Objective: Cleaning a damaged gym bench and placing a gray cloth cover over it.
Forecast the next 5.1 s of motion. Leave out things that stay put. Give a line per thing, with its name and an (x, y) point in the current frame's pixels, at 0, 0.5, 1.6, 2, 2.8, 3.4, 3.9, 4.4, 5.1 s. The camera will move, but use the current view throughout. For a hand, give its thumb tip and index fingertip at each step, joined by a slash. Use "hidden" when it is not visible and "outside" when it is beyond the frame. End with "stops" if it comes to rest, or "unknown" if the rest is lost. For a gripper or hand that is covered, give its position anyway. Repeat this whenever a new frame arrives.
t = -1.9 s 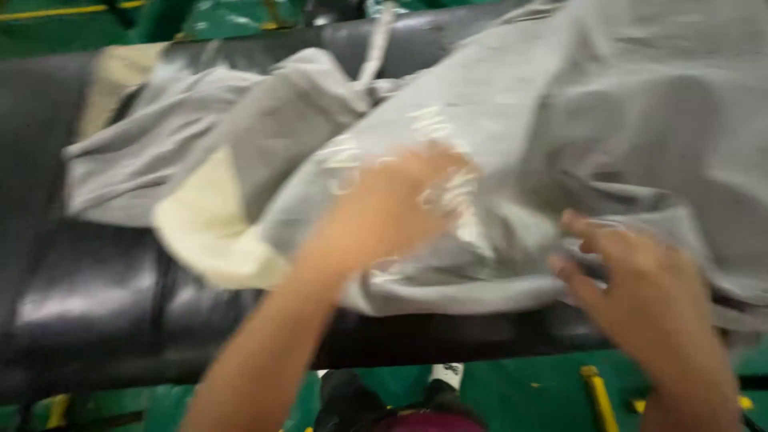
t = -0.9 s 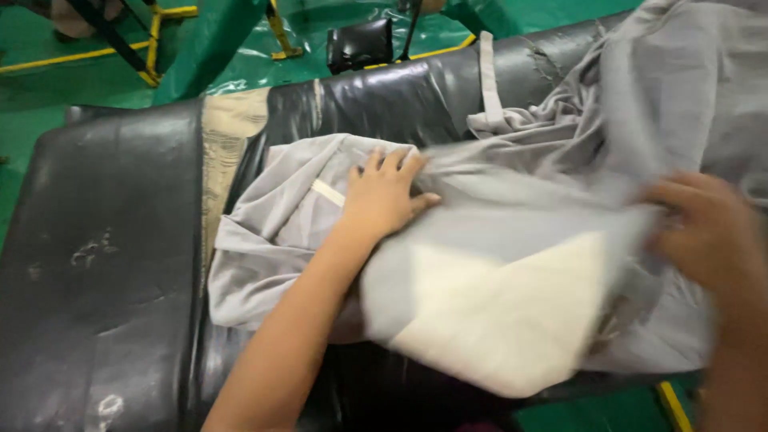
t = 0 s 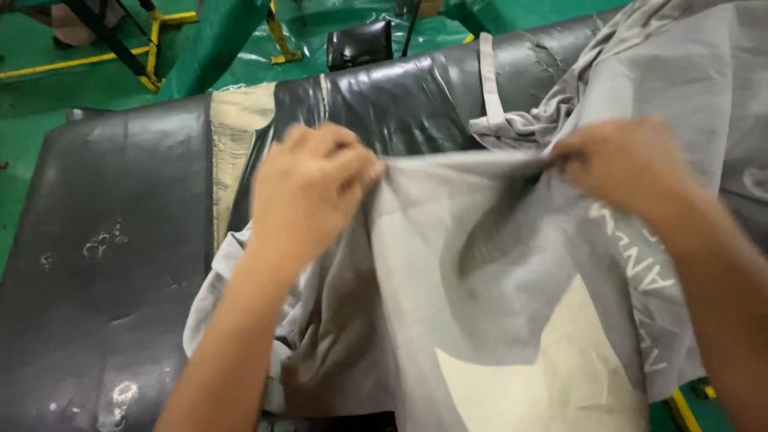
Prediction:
gray cloth cover with star print: (516, 252) (502, 142) (516, 151) (503, 139) (389, 214) (255, 281) (262, 274) (263, 245) (234, 230)
left hand: (384, 173)/(370, 171) (358, 25)/outside (398, 197)/(408, 182) (301, 240)/(282, 219) (238, 311)/(212, 299) outside (69, 246)/(23, 235) (67, 214)/(45, 197) (86, 194)/(43, 181)
right hand: (567, 165)/(560, 146) (512, 62)/(527, 15) (454, 233)/(463, 182) (470, 215)/(467, 206) (213, 264)/(227, 222) (74, 278)/(56, 239) (135, 257)/(143, 238) (167, 161)/(171, 146) (127, 160)/(128, 124)

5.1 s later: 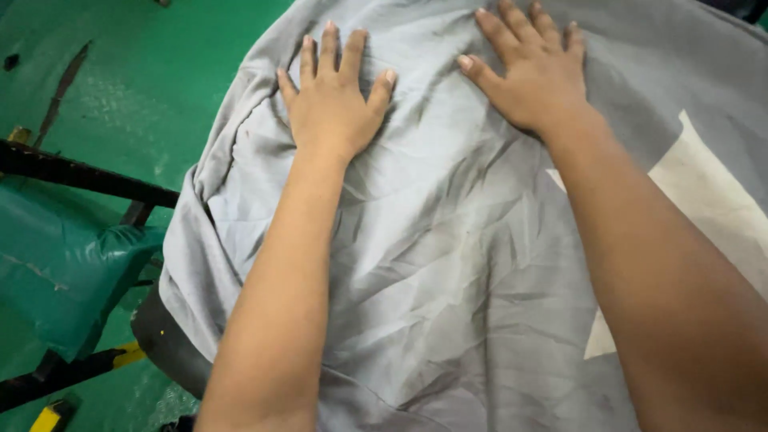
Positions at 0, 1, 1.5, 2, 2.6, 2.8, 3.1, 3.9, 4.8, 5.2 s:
gray cloth cover with star print: (504, 228) (515, 236) (479, 279) (490, 301) (434, 240) (369, 317) (406, 321) outside outside outside
left hand: (391, 80)/(358, 34) (391, 114)/(375, 69) (196, 269)/(160, 251) (119, 317)/(84, 316) (191, 301)/(184, 299) (162, 318)/(159, 310) (200, 346)/(165, 321) outside outside unknown
right hand: (460, 68)/(483, 14) (407, 132)/(420, 72) (277, 426)/(264, 331) outside (191, 430)/(168, 359) (198, 424)/(178, 365) (221, 388)/(197, 333) outside outside outside

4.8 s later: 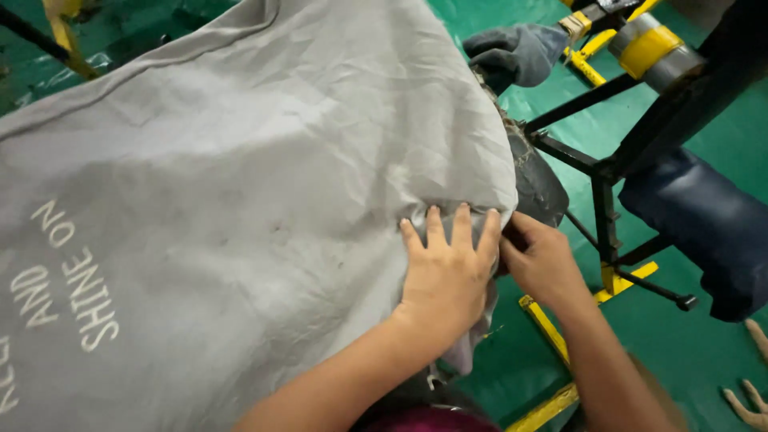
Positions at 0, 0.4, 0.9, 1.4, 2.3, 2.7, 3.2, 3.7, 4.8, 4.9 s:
gray cloth cover with star print: (252, 204) (266, 181) (330, 232) (358, 228) (406, 222) (349, 223) (349, 192) (381, 125) (344, 125) (345, 134)
left hand: (480, 275)/(489, 211) (428, 144)/(451, 149) (476, 192)/(464, 191) (609, 193)/(611, 161) (578, 198)/(561, 157) (558, 188)/(537, 148) (554, 166)/(532, 131) (498, 11)/(482, 0) outside outside
right hand: (500, 236)/(498, 222) (458, 199)/(441, 181) (548, 159)/(528, 137) (618, 89)/(612, 83) (566, 167)/(550, 157) (565, 180)/(551, 146) (546, 147)/(532, 136) (495, 22)/(475, 4) (418, 62)/(403, 80) (418, 43)/(399, 46)

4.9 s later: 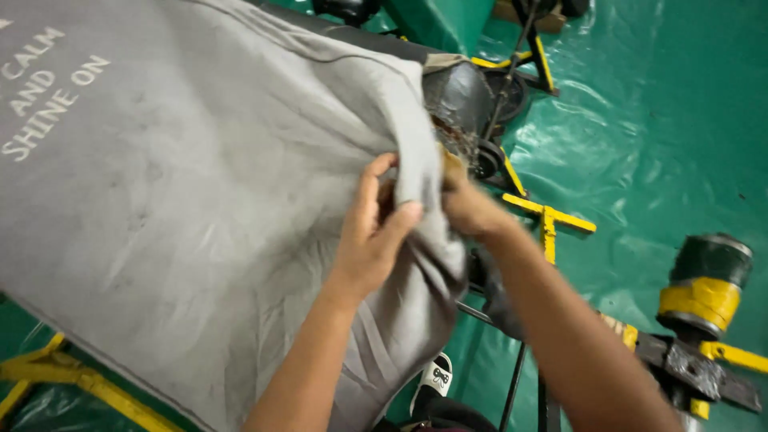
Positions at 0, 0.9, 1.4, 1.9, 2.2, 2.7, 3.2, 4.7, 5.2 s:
gray cloth cover with star print: (210, 204) (243, 209) (261, 200) (247, 204) (249, 201) (250, 204) (242, 211) (243, 212) (254, 227)
left hand: (409, 208)/(399, 159) (452, 217)/(451, 175) (442, 196)/(450, 172) (488, 272)/(487, 250) (481, 303)/(474, 267) (486, 246)/(480, 236) (409, 158)/(404, 134) (412, 100)/(402, 73) (442, 186)/(439, 155)
right hand: (433, 194)/(421, 179) (518, 174)/(494, 176) (506, 236)/(492, 226) (457, 223)/(457, 202) (490, 192)/(471, 189) (505, 152)/(481, 143) (558, 116)/(554, 115) (419, 107)/(429, 76) (485, 220)/(500, 191)

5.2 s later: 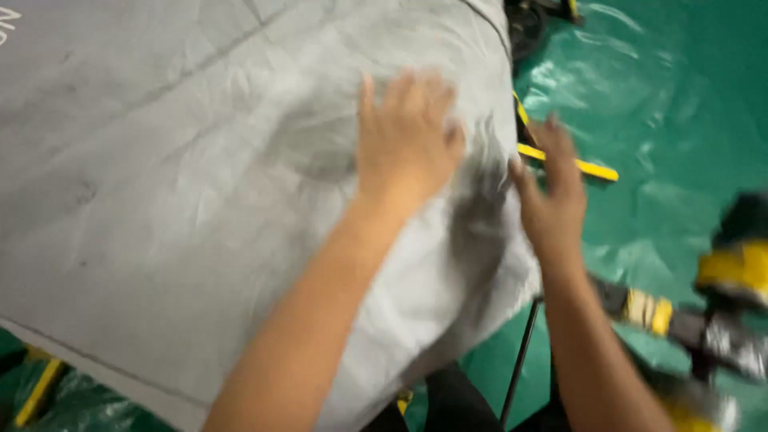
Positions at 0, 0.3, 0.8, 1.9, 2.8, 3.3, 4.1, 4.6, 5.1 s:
gray cloth cover with star print: (252, 192) (294, 193) stops
blue cleaning rag: (649, 263) (649, 263) (649, 263) (649, 263) (649, 263) (469, 285) (457, 388) outside outside
left hand: (456, 130)/(451, 91) (509, 338)/(518, 298) (480, 397)/(490, 357) (452, 318)/(461, 298) (440, 320)/(443, 296) (442, 330)/(441, 295) (425, 381)/(438, 369) outside outside
right hand: (507, 169)/(526, 132) (488, 325)/(510, 295) (480, 385)/(495, 351) (457, 311)/(471, 293) (454, 293)/(467, 274) (459, 297)/(464, 302) (469, 391)/(491, 371) outside outside

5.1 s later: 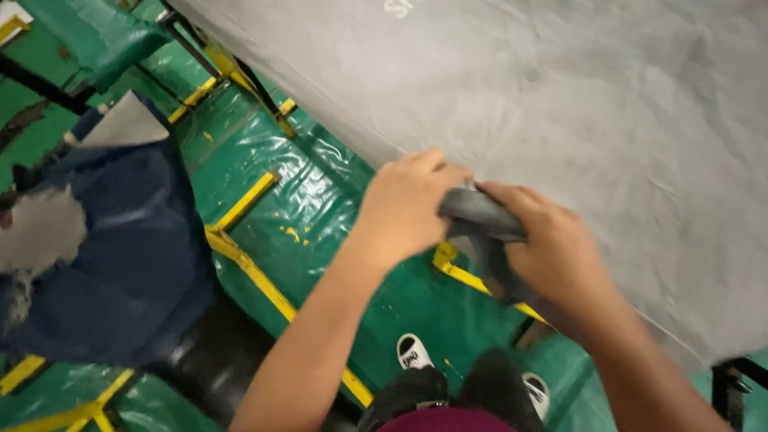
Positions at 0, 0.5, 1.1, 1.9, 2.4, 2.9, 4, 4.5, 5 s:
blue cleaning rag: (486, 234) (488, 94) (333, 27) outside outside outside outside outside outside
left hand: (447, 210)/(466, 179) (410, 84)/(430, 41) outside outside outside outside outside outside outside
right hand: (523, 242)/(486, 184) (469, 121)/(466, 75) outside outside outside outside outside outside outside

